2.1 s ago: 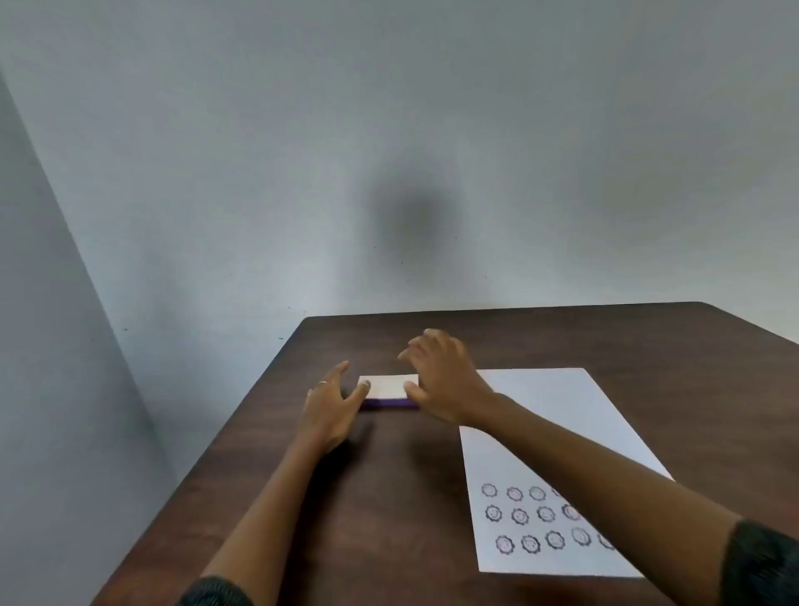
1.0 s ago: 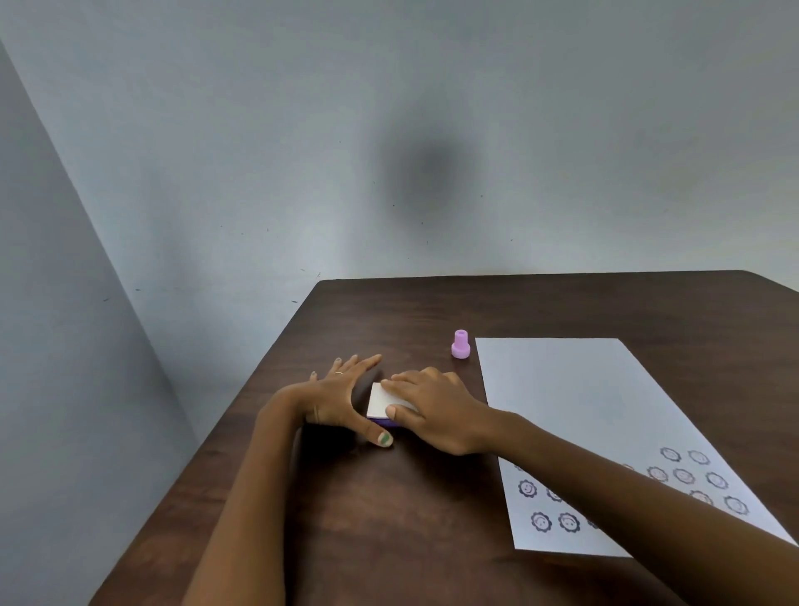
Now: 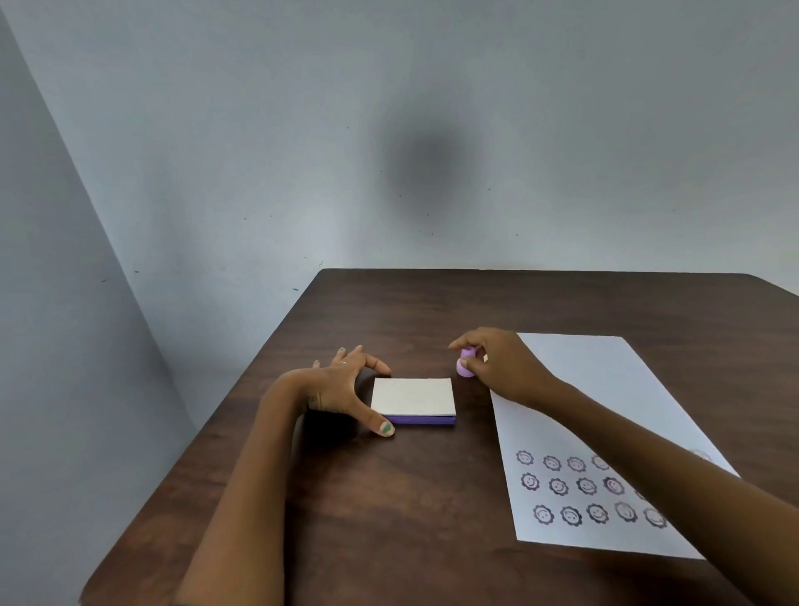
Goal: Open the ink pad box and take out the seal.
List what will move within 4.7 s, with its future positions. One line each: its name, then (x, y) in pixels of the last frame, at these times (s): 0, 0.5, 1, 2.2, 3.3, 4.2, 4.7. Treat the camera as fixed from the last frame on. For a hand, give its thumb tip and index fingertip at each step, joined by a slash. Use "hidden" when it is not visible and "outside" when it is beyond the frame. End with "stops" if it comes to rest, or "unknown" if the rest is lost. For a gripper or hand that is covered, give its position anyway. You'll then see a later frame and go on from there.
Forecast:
small pink seal stamp: (466, 362) (473, 385) (470, 391) (470, 391) (475, 386) (494, 336) (489, 330)
round stamp cap with yellow smiley: (466, 374) hidden hidden (471, 404) (474, 402) (484, 336) (482, 329)
left hand: (388, 430)/(391, 377) (388, 430)/(389, 381) (388, 431)/(387, 387) (391, 429)/(384, 369) (403, 402)/(378, 340) (488, 347)/(482, 321) (487, 335)/(481, 310)
right hand: (463, 354)/(453, 346) (456, 388)/(448, 363) (434, 411)/(424, 380) (431, 335)/(421, 330) (458, 385)/(457, 368) (503, 324)/(488, 326) (499, 327)/(494, 313)

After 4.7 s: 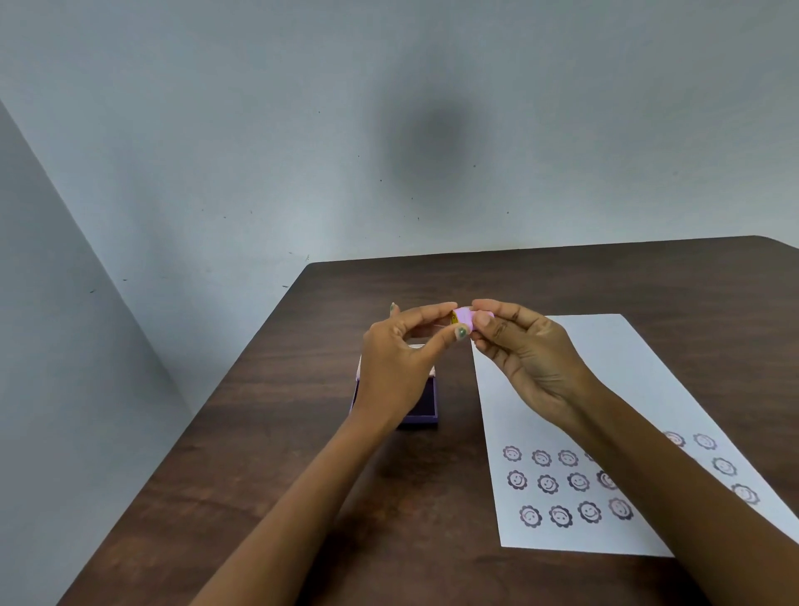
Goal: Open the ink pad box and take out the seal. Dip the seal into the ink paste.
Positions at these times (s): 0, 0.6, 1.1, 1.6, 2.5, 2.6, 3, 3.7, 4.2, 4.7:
small pink seal stamp: (469, 319) (496, 313) (496, 312) (450, 341) (366, 395) (367, 395) (365, 396) (386, 389) (389, 392) (387, 378)
round stamp cap with yellow smiley: (458, 320) (459, 376) (453, 385) (453, 385) (453, 385) (453, 385) (453, 385) (453, 385) (453, 385) hidden
left hand: (465, 325)/(458, 299) (471, 365)/(468, 349) (437, 339)/(436, 329) (357, 418)/(361, 362) (358, 425)/(359, 365) stops
right hand: (478, 316)/(473, 300) (500, 308)/(504, 296) (503, 304)/(506, 296) (450, 329)/(464, 322) (345, 397)/(352, 381) (344, 396)/(352, 381) (352, 406)/(350, 381) (368, 429)/(329, 408) (399, 390)/(392, 363) (389, 377)/(383, 359)

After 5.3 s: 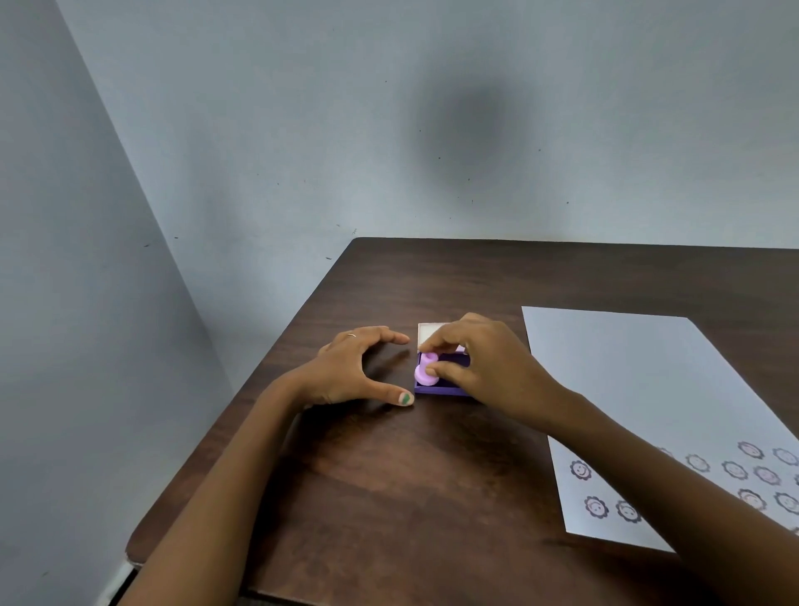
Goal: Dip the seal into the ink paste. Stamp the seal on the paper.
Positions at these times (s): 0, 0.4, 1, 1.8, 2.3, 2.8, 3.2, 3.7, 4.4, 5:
small pink seal stamp: (427, 370) (428, 368) (430, 368) (431, 368) (431, 368) (431, 368) (433, 369) (450, 338) (587, 291) (712, 316)
left hand: (412, 398)/(410, 339) (411, 398)/(410, 339) (415, 397)/(413, 340) (415, 397)/(412, 340) (415, 398)/(413, 342) (415, 398)/(414, 342) (417, 396)/(415, 342) (415, 397)/(412, 343) (415, 348)/(405, 329) (644, 369)/(630, 332)
right hand: (426, 363)/(418, 346) (426, 364)/(420, 347) (434, 351)/(429, 351) (437, 355)/(434, 359) (444, 359)/(433, 355) (447, 362)/(434, 356) (439, 358)/(430, 352) (450, 327)/(454, 321) (606, 290)/(593, 285) (750, 313)/(726, 292)

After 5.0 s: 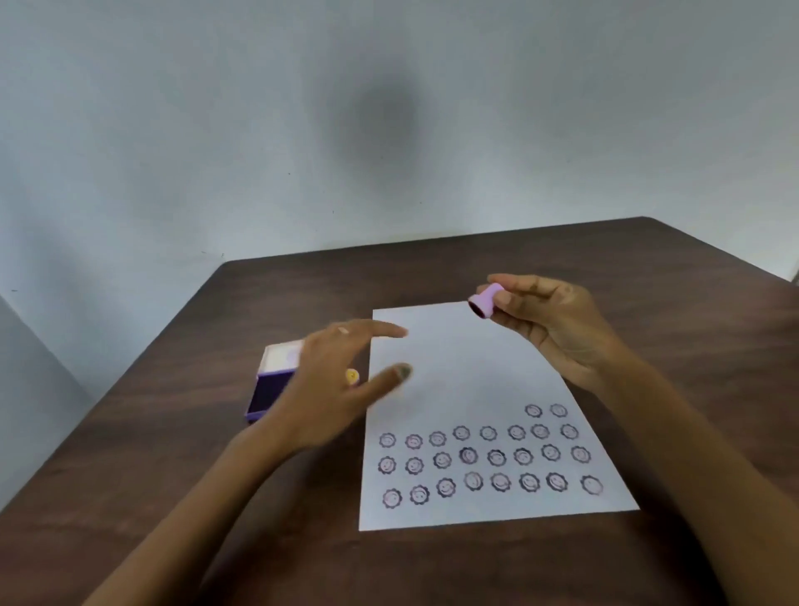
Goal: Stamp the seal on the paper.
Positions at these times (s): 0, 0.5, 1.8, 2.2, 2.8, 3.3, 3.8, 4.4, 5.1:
small pink seal stamp: (486, 300) (474, 332) (500, 405) (499, 406) (500, 408) (500, 407) (500, 409) (498, 410) (544, 357)
left hand: (409, 363)/(411, 328) (490, 459)/(473, 360) (485, 455)/(473, 362) stops
right hand: (503, 295)/(491, 277) (479, 331)/(475, 308) (502, 404)/(488, 369) (501, 407)/(487, 376) (538, 401)/(500, 379) (539, 394)/(496, 376) (539, 395)/(497, 379) (502, 410)/(493, 385) (548, 355)/(549, 335)

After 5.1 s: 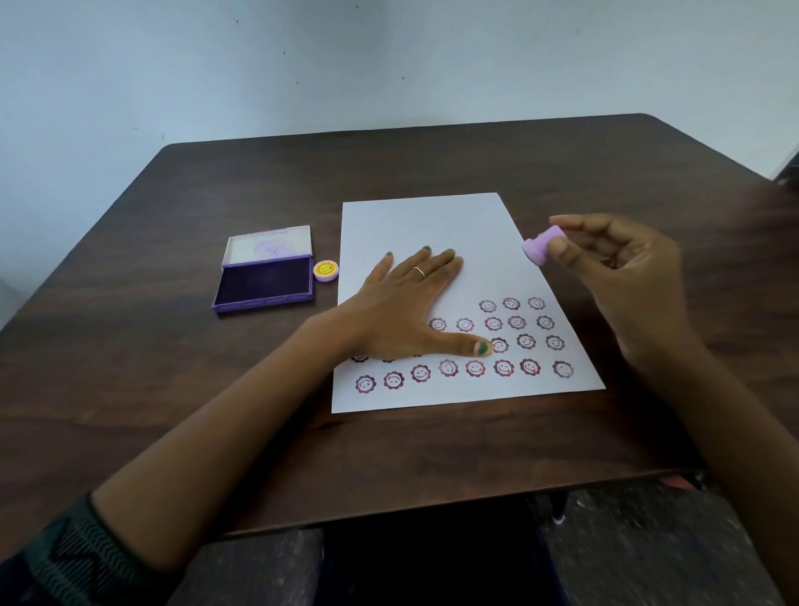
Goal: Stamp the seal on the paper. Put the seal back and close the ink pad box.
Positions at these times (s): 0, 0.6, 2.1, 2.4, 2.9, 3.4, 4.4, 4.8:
small pink seal stamp: (543, 245) (484, 141) (434, 171) (426, 168) (416, 174) (412, 178) (409, 184) (398, 205)
round stamp cap with yellow smiley: (326, 270) hidden (375, 196) (379, 182) (393, 189) (396, 190) (395, 196) (390, 219)
left hand: (473, 342)/(461, 255) (401, 238)/(390, 205) (382, 197)/(376, 182) (376, 179)/(383, 168) (392, 188)/(395, 173) (391, 190)/(395, 173) (392, 198)/(391, 173) (351, 211)/(340, 173)
right hand: (548, 241)/(551, 221) (499, 132)/(496, 123) (444, 164)/(444, 157) (439, 166)/(436, 158) (428, 175)/(426, 164) (421, 178)/(421, 165) (415, 189)/(418, 170) (404, 209)/(408, 188)

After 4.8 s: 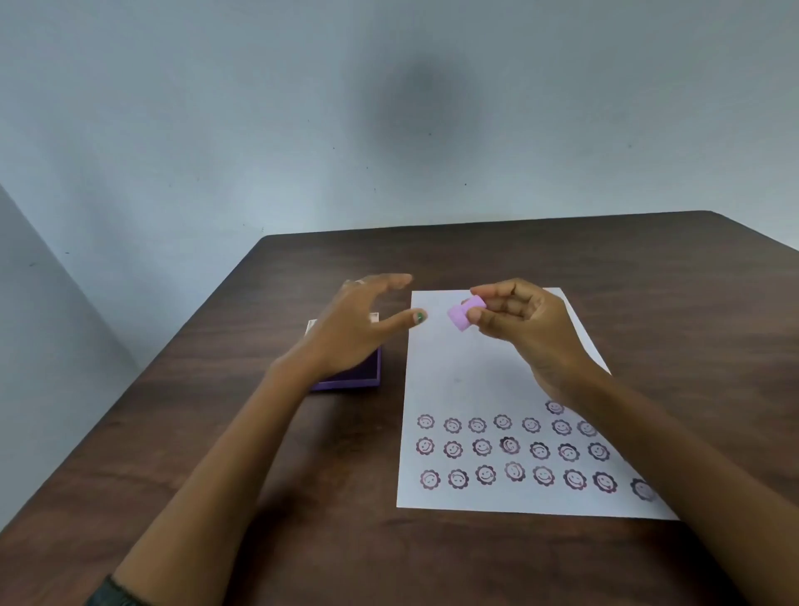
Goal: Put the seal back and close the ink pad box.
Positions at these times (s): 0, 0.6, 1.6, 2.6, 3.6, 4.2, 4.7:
purple ink pad box with white lid: (352, 367) (352, 367) (327, 356) (313, 355) (313, 370) stops
small pink seal stamp: (467, 311) (422, 332) hidden (358, 325) stops
round stamp cap with yellow smiley: (457, 319) (427, 340) hidden hidden hidden hidden hidden
left hand: (422, 310)/(412, 274) (329, 366)/(312, 309) (333, 391)/(313, 301) (334, 390)/(292, 277) (315, 385)/(329, 342) (314, 390)/(331, 339) (317, 391)/(332, 341)
right hand: (470, 310)/(473, 290) (433, 328)/(437, 310) (348, 313)/(355, 311) (330, 302)/(339, 304) (349, 382)/(354, 344) stops

